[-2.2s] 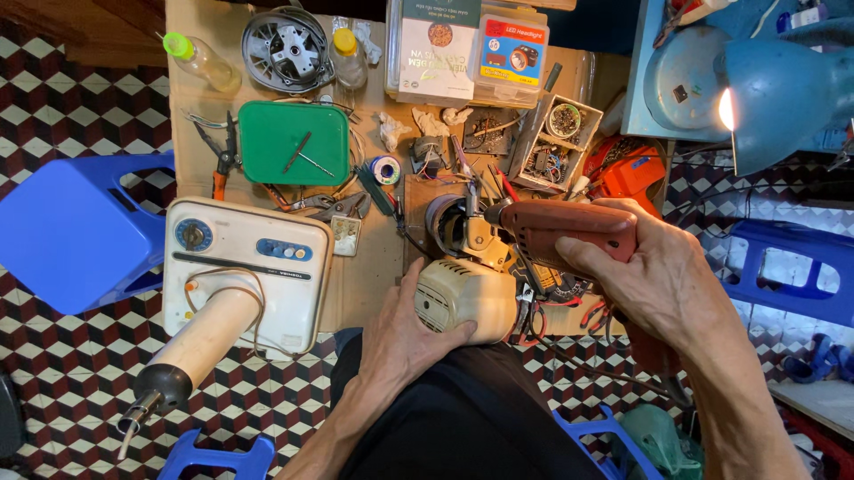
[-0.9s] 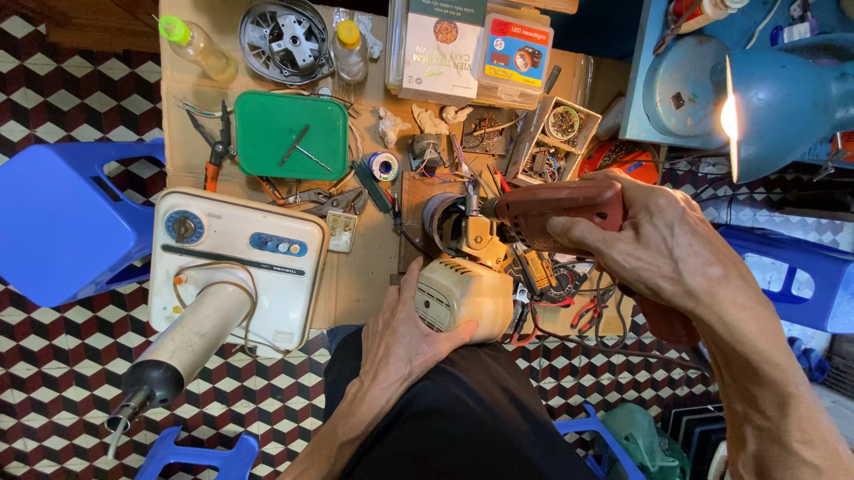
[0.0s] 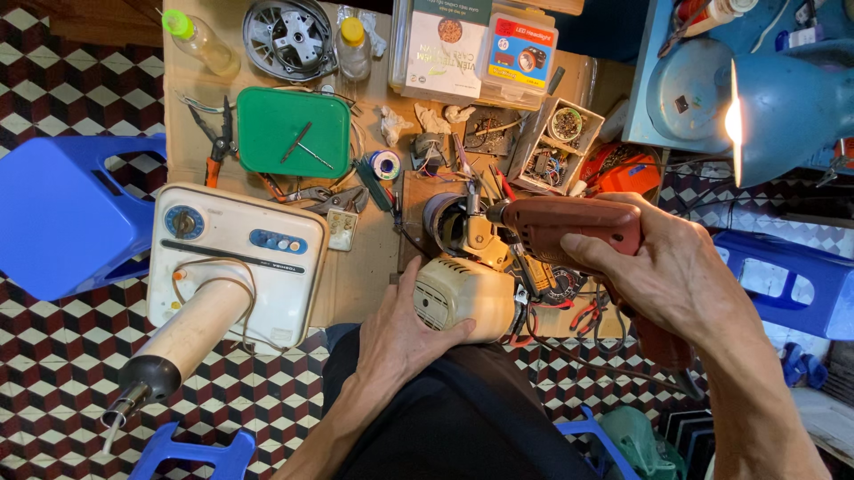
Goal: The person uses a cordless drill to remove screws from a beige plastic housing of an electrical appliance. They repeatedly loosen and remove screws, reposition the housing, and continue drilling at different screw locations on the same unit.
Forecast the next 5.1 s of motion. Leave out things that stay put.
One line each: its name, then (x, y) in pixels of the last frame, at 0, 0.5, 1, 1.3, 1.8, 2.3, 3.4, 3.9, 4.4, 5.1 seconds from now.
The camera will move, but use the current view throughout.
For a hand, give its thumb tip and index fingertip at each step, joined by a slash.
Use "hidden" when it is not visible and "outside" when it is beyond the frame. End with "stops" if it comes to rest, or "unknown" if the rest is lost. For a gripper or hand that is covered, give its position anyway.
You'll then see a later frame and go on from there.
red electric drill: (579, 231) (582, 235) (580, 236) (578, 235) (579, 238) (578, 238) (556, 245) (568, 253) (582, 288) (647, 337)
beige fan motor housing: (466, 295) (467, 297) (467, 297) (466, 297) (467, 296) (467, 296) (467, 295) (468, 296) (471, 306) (477, 312)
left hand: (470, 330)/(411, 258) (471, 332)/(413, 260) (471, 333)/(413, 260) (471, 331)/(413, 260) (472, 332)/(413, 259) (471, 331)/(413, 259) (473, 333)/(413, 258) (471, 330)/(414, 259) (471, 335)/(416, 269) (477, 348)/(419, 280)
right hand: (569, 238)/(600, 224) (570, 246)/(594, 224) (568, 247)/(595, 223) (567, 249)/(596, 225) (569, 253)/(598, 224) (565, 251)/(599, 223) (538, 267)/(571, 217) (557, 281)/(593, 239) (589, 305)/(605, 274) (670, 356)/(670, 342)

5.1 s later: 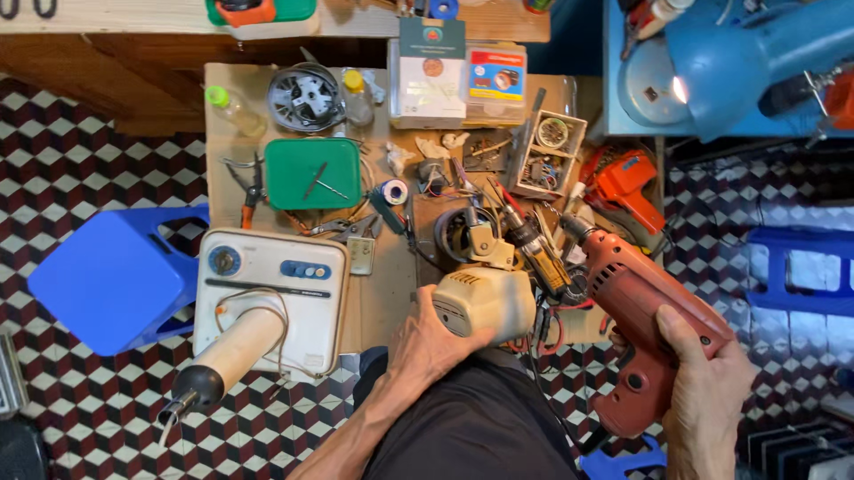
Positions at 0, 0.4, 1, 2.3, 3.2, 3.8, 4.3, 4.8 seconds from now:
red electric drill: (647, 304) (640, 296) (633, 259) (591, 253) (463, 277) (455, 277) (449, 279) (443, 280)
beige fan motor housing: (484, 303) (491, 303) (518, 303) (493, 261) stops
twisted metal drill bit: (552, 209) (539, 216) (533, 194) hidden hidden hidden hidden hidden
left hand: (489, 337)/(431, 286) (498, 333)/(437, 285) (526, 328)/(472, 266) (483, 148)/(497, 177) (379, 187)/(402, 214) (375, 188)/(401, 211) (338, 194)/(367, 206) (373, 171)/(383, 190)
right hand: (669, 314)/(672, 308) (664, 298)/(657, 286) (669, 254)/(638, 239) (660, 269)/(578, 237) (499, 280)/(479, 264) (482, 276)/(464, 262) (467, 283)/(458, 269) (462, 290)/(457, 277)

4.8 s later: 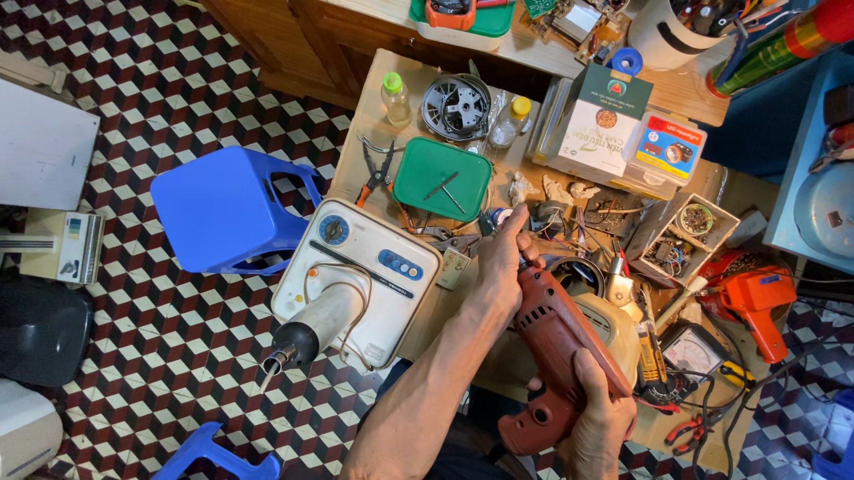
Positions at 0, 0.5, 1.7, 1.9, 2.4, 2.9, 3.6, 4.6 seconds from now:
red electric drill: (558, 336) (553, 336) (579, 368) (593, 370) (719, 406) (755, 407) (755, 396) (738, 392)
thin metal drill bit: (454, 199) hidden hidden hidden (677, 243) (728, 246) (730, 246) (695, 247)
twisted metal drill bit: hidden (445, 183) hidden hidden (475, 195) stops
left hand: (522, 206)/(523, 226) (455, 183)/(478, 198) (444, 212)/(449, 212) (472, 203)/(471, 201) (680, 250)/(683, 229) (732, 253)/(734, 234) (733, 249)/(731, 230) (710, 253)/(717, 255)
right hand: (583, 356)/(571, 338) (575, 357)/(568, 337) (597, 394)/(587, 372) (618, 403)/(603, 377) (771, 446)/(719, 399) (811, 448)/(752, 401) (804, 432)/(745, 391) (797, 431)/(726, 386)

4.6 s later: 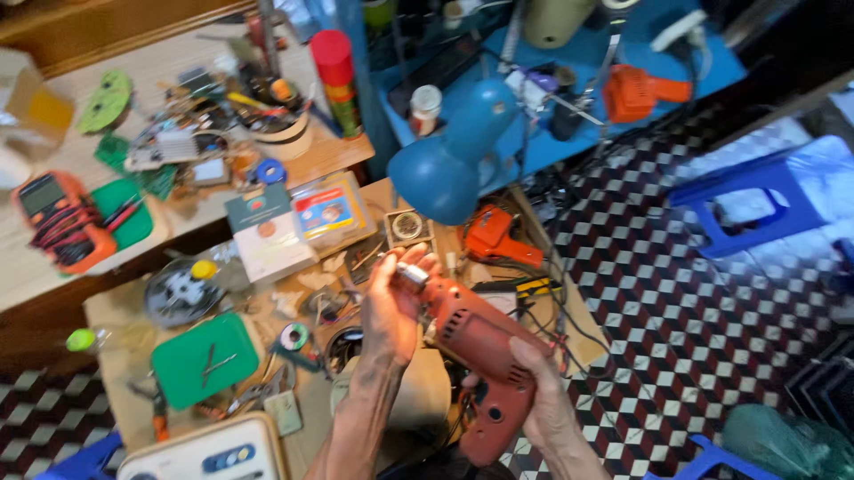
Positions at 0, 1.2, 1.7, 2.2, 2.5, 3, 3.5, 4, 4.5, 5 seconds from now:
red electric drill: (483, 340) (472, 352) (472, 392) (480, 402) (497, 380) (488, 337) (489, 327) (449, 354) (428, 353) (420, 350)
beige fan motor housing: (416, 391) (416, 391) (416, 391) (416, 391) (416, 391) (394, 372) (397, 395) (348, 421) (354, 420) (357, 419)
thin metal drill bit: (383, 259) (357, 277) hidden hidden hidden hidden hidden hidden hidden hidden
left hand: (388, 259)/(398, 254) (361, 278)/(375, 280) (416, 296)/(425, 319) (428, 304)/(435, 339) (415, 312)/(433, 308) (397, 378)/(344, 356) (404, 418)/(345, 390) (348, 436)/(301, 394) (352, 435)/(304, 396) (359, 430)/(303, 393)
right hand: (522, 342)/(486, 334) (505, 355)/(483, 342) (491, 429)/(501, 372) (491, 435)/(502, 385) (511, 407)/(524, 366) (500, 352)/(509, 322) (505, 345)/(511, 317) (462, 372)/(469, 334) (434, 371)/(446, 335) (427, 363)/(437, 329)

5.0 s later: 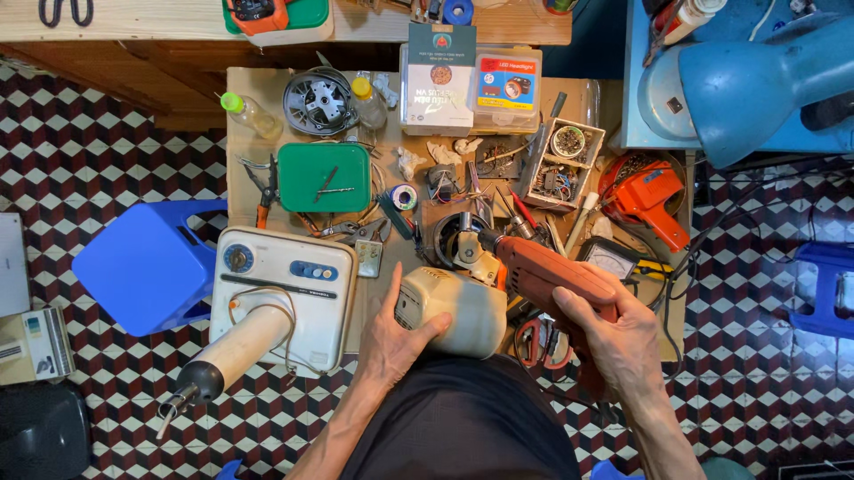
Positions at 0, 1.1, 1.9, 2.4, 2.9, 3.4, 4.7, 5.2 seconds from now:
red electric drill: (551, 280) (518, 240) (527, 233) (520, 253) (542, 275) (538, 270) (538, 268) (526, 250)
left hand: (448, 323)/(394, 262) (449, 322)/(391, 263) (447, 324)/(392, 267) (447, 322)/(401, 268) (455, 327)/(411, 280) stops
right hand: (563, 296)/(573, 268) (507, 254)/(520, 220) (527, 245)/(546, 227) (513, 273)/(532, 232) (543, 296)/(566, 262) (540, 292)/(560, 258) (540, 291)/(561, 258) (518, 268)/(546, 234)

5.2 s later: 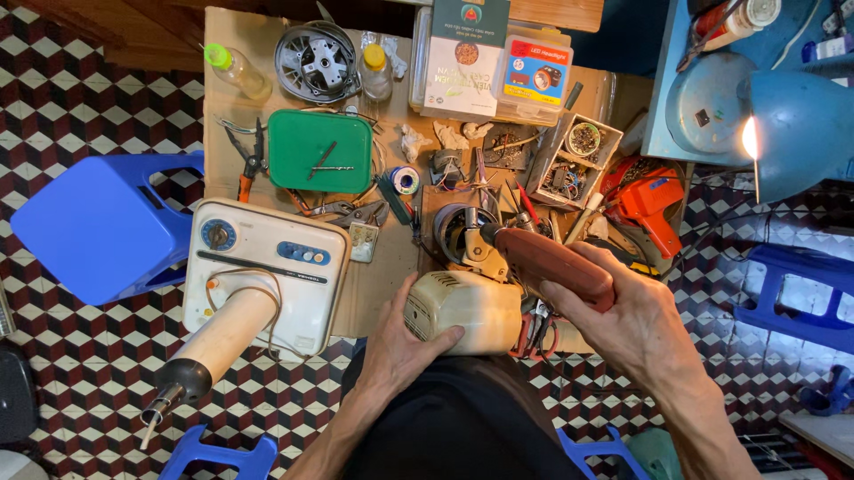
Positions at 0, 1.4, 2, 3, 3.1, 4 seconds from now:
red electric drill: (552, 268) (613, 290) (602, 289) (592, 282) (601, 287) (632, 300)
beige fan motor housing: (464, 311) (461, 312) (478, 310) (481, 308) (490, 304) (473, 263)
left hand: (461, 336)/(410, 273) (456, 337)/(408, 274) (463, 334)/(417, 272) (464, 294)/(420, 249) (472, 294)/(428, 249) (452, 260)/(420, 217)
right hand: (545, 288)/(572, 250) (648, 299)/(632, 276) (643, 297)/(615, 267) (636, 295)/(605, 263) (648, 298)/(613, 265) (679, 317)/(641, 279)

